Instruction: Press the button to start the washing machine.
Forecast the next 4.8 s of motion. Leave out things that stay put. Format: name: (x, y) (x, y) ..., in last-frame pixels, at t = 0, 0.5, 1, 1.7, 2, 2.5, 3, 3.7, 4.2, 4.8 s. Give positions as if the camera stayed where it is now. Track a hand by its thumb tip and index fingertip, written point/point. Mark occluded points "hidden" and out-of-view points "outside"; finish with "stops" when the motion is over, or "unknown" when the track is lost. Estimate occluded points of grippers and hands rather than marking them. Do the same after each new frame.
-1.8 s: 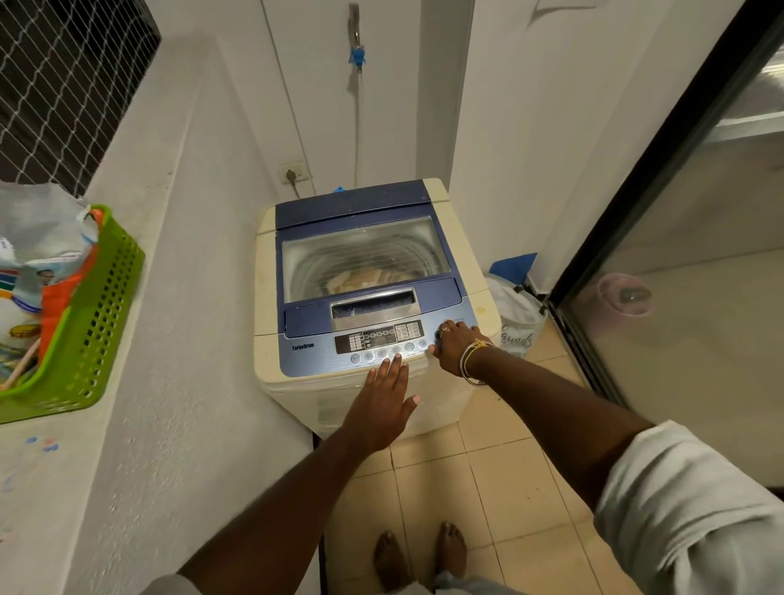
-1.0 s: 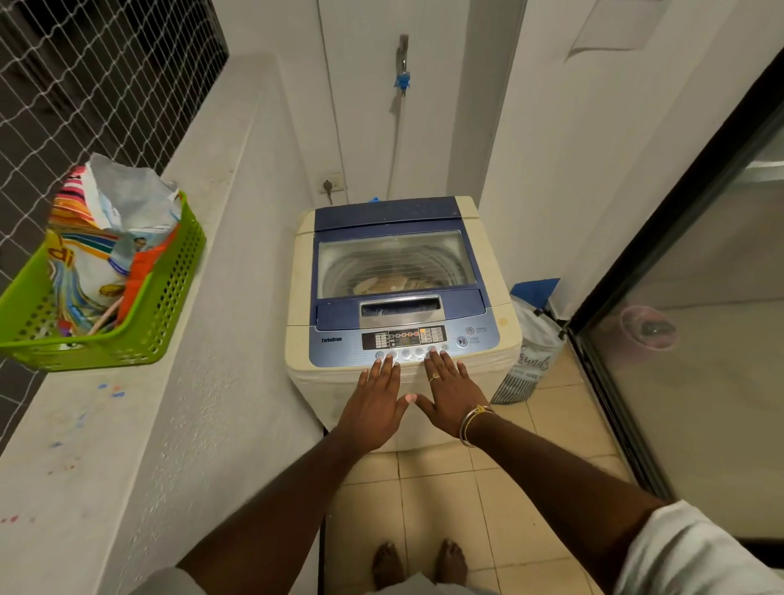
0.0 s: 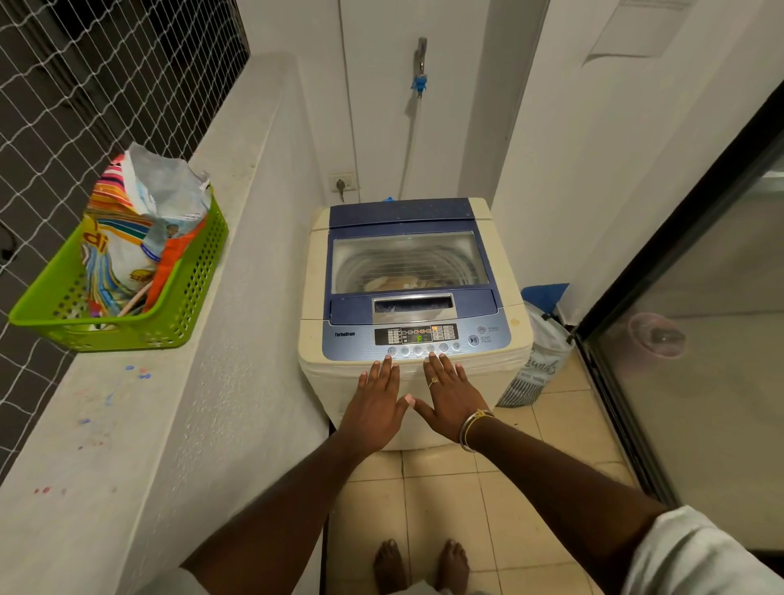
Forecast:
left hand: (410, 395)/(396, 363) (406, 396)/(391, 364) (405, 396)/(390, 364) (404, 396)/(389, 365) (404, 394)/(389, 364) (403, 393)/(391, 362) (399, 391)/(386, 360) (389, 383)/(375, 359) (389, 385)/(378, 357) (394, 382)/(383, 353)
right hand: (410, 394)/(428, 358) (414, 394)/(432, 359) (413, 393)/(430, 359) (411, 392)/(428, 359) (410, 392)/(427, 358) (408, 391)/(426, 357) (399, 392)/(414, 360) (387, 388)/(399, 355) (391, 393)/(398, 354) (409, 391)/(417, 351)

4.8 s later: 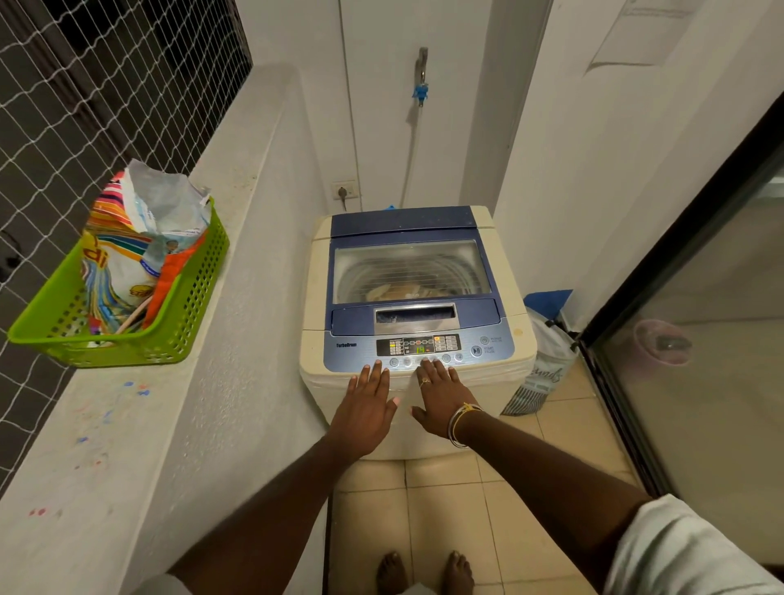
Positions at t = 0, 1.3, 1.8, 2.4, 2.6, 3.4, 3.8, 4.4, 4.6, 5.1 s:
left hand: (397, 395)/(385, 365) (410, 404)/(396, 370) (404, 396)/(392, 362) (412, 384)/(399, 352) (414, 382)/(401, 351) (415, 378)/(399, 348) (434, 376)/(421, 345) (464, 377)/(454, 349) (467, 374)/(458, 348) (466, 370)/(457, 341)
right hand: (411, 403)/(419, 363) (434, 398)/(448, 364) (437, 395)/(452, 358) (448, 388)/(466, 349) (453, 385)/(471, 346) (453, 383)/(470, 345) (456, 376)/(476, 340) (459, 381)/(474, 350) (460, 379)/(474, 347) (461, 376)/(471, 354)

